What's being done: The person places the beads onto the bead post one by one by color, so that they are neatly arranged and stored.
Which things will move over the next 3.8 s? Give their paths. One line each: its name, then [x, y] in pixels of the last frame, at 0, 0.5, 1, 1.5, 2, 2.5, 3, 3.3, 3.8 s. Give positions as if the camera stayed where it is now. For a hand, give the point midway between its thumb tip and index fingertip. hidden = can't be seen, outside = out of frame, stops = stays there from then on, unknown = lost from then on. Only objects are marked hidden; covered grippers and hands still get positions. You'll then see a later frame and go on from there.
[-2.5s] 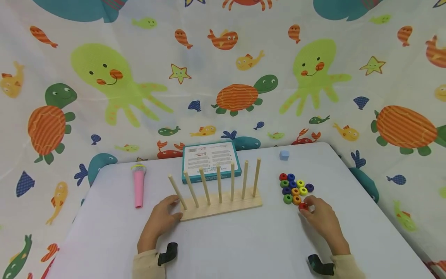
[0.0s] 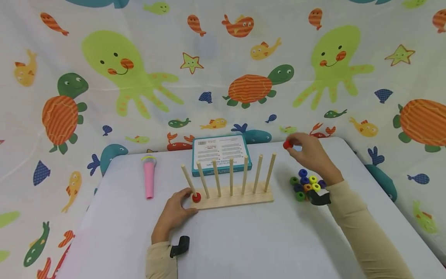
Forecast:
red bead: [288, 145] [186, 162] [196, 193] stops
dark purple bead: [322, 184] [322, 184] [322, 184] [322, 184] [315, 151] [196, 161] [209, 188] stops
right hand: [282, 148] [181, 164] [207, 153] [322, 178] [305, 153] [189, 163] [198, 162] [282, 150] [294, 186]

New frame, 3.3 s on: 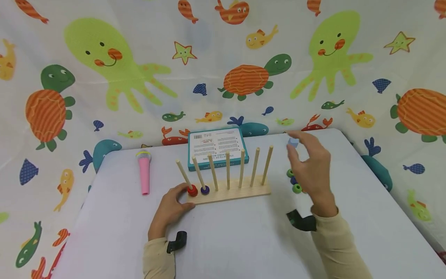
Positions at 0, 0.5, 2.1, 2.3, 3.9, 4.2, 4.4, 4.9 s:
dark purple bead: [294, 181] [294, 178] [204, 185] stops
right hand: [279, 144] [291, 179] [231, 140] unknown

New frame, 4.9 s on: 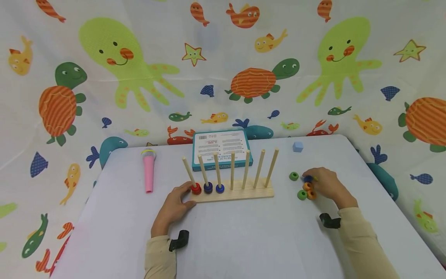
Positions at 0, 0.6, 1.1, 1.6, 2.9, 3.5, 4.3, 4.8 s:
blue bead: [308, 179] [254, 145] [220, 183] stops
yellow bead: [316, 185] [316, 185] [316, 185] [314, 183] [239, 150] [232, 188] stops
yellow bead: [316, 176] [316, 176] [316, 176] [316, 176] [316, 176] [316, 176] [317, 168] [234, 150]
right hand: [304, 182] [250, 147] [214, 156] [310, 172] [234, 152] [257, 143] [309, 167] [227, 154]

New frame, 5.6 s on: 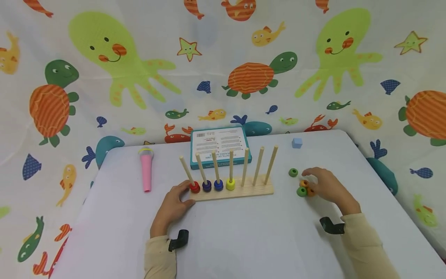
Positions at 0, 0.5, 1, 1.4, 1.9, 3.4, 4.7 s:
orange bead: [304, 183] [305, 179] [246, 147] [245, 182] stops
orange bead: [311, 191] hidden hidden hidden [315, 199] [243, 181] [243, 181]
green bead: [293, 172] [293, 172] [293, 172] [293, 172] [293, 172] [293, 172] [263, 148]
right hand: [301, 180] [299, 179] [239, 149] [250, 150] [310, 194] unknown

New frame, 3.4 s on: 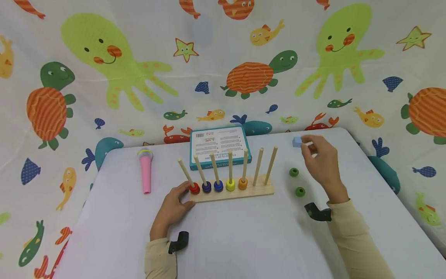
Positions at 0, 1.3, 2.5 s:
green bead: [294, 172] [262, 149] [255, 183]

